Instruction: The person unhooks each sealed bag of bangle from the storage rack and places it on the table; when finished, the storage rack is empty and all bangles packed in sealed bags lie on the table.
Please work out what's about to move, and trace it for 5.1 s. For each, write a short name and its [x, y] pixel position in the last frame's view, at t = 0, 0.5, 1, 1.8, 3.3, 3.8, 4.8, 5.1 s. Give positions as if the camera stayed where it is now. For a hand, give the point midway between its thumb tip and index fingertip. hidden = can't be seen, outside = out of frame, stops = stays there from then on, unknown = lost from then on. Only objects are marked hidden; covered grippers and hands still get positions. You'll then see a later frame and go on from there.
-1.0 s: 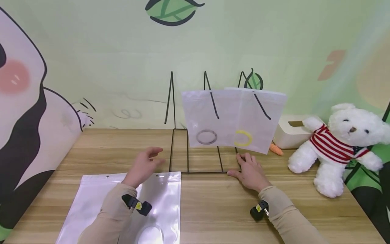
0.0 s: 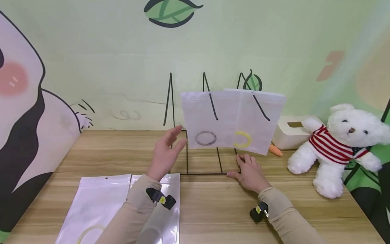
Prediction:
sealed bag with gray bangle: [209, 120] [209, 120] [209, 120] [210, 120] [207, 121] [207, 123] [206, 130] [205, 133]
left hand: [183, 131] [185, 123] [185, 123] [185, 121] [192, 126] [193, 127] [191, 131] [191, 133]

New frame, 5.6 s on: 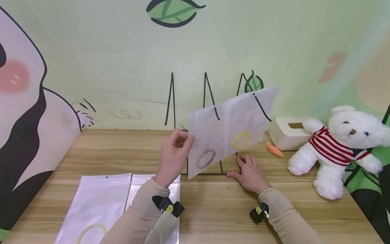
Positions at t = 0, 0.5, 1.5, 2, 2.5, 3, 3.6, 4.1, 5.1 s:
sealed bag with gray bangle: [207, 138] [208, 141] [209, 147] [210, 149] [210, 152] [209, 158] [209, 165] [204, 172] [207, 199]
left hand: [192, 137] [192, 140] [192, 145] [192, 147] [192, 150] [191, 153] [189, 155] [188, 155] [184, 175]

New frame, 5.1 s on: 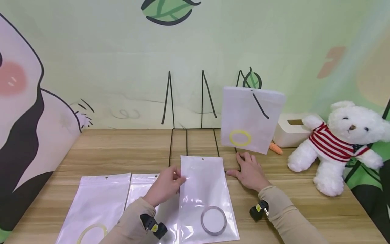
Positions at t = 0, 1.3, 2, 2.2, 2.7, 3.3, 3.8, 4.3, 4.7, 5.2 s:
sealed bag with gray bangle: [206, 197] [207, 209] stops
left hand: [183, 174] [182, 190] [180, 177] [178, 176] [175, 169] [175, 156] [175, 157] unknown

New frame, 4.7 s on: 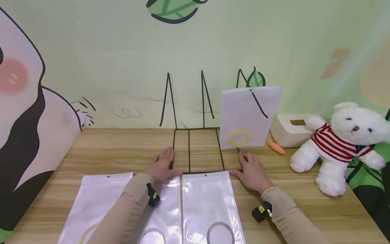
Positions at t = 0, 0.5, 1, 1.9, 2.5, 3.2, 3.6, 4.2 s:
right hand: [230, 158] [230, 157] [233, 158] [273, 116] [271, 106] [268, 105] [266, 106] [269, 108]

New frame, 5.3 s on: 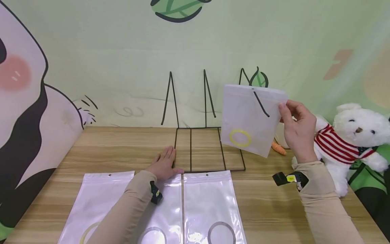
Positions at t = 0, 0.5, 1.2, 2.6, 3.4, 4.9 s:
sealed bag with yellow bangle: [250, 120] [252, 121] [255, 125] [262, 135] [265, 143] [270, 150]
right hand: [272, 105] [272, 104] [273, 104] [282, 111] [284, 116] [290, 123]

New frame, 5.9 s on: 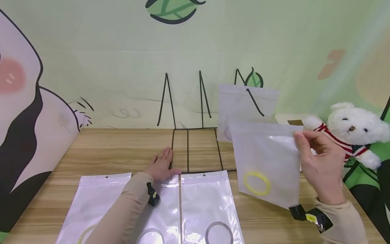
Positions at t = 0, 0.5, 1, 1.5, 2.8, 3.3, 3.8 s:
sealed bag with yellow bangle: [267, 163] [266, 164] [266, 175] [265, 181] [262, 199] [262, 203] [262, 203]
right hand: [286, 134] [281, 134] [278, 140] [272, 145] [266, 157] [266, 160] [265, 162]

